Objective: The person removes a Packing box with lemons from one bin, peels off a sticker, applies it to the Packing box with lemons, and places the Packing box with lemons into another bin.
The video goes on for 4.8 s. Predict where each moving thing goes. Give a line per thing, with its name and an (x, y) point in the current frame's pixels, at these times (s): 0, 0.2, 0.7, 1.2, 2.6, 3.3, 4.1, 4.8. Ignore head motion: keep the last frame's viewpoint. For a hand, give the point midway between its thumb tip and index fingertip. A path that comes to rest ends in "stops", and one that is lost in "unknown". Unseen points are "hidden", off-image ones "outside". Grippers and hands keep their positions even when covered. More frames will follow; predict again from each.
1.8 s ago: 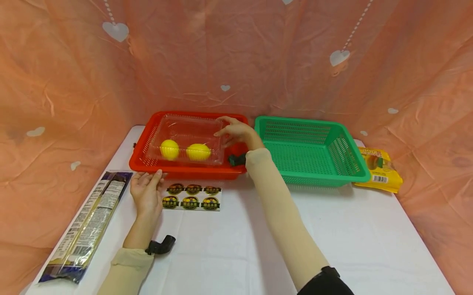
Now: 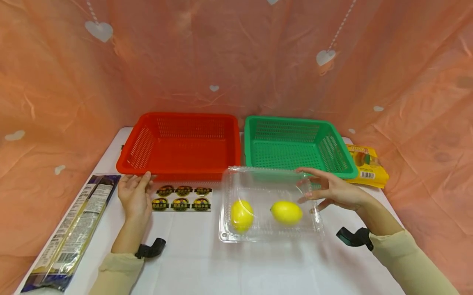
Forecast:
white sheet of fruit stickers: (174, 198) (174, 198) (174, 198) (174, 198) (153, 201) (229, 184) (246, 200) (250, 174)
round black and yellow sticker: (166, 190) (166, 190) (166, 190) (166, 190) (145, 190) (217, 174) (232, 192) (240, 169)

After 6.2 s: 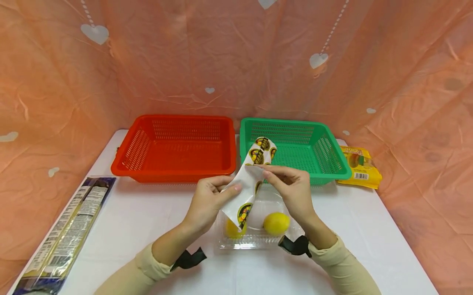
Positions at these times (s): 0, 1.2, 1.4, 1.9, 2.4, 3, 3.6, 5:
white sheet of fruit stickers: (248, 182) (159, 209) (167, 207) (172, 207) stops
round black and yellow sticker: (255, 170) (278, 173) (279, 173) (279, 175) (276, 176) (272, 177) (266, 179) (262, 202)
left hand: (238, 184) (141, 201) (147, 200) (147, 192) (132, 185) (245, 195) (263, 184) (254, 196)
right hand: (259, 172) (285, 172) (285, 173) (285, 175) (281, 175) (278, 176) (264, 186) (266, 203)

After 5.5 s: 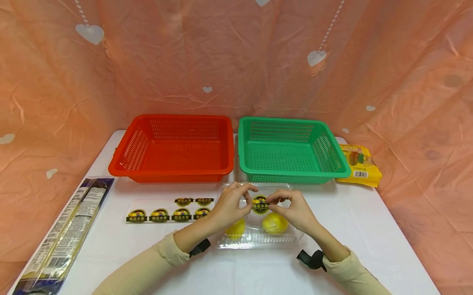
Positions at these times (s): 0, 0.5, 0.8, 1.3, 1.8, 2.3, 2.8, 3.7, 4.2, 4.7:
clear plastic box with lemons: (259, 216) (259, 216) (259, 216) (259, 216) (259, 216) (259, 216) (259, 216) (271, 208) (300, 142) (296, 137)
round black and yellow sticker: (260, 205) (260, 205) (260, 205) (260, 205) (259, 206) (260, 206) (260, 206) (270, 197) (300, 131) (296, 130)
left hand: (252, 199) (254, 201) (254, 200) (255, 193) (254, 190) (237, 187) (225, 206) (230, 195) (262, 127) (268, 124)
right hand: (264, 206) (264, 208) (262, 204) (261, 195) (262, 193) (275, 184) (343, 172) (334, 173) stops

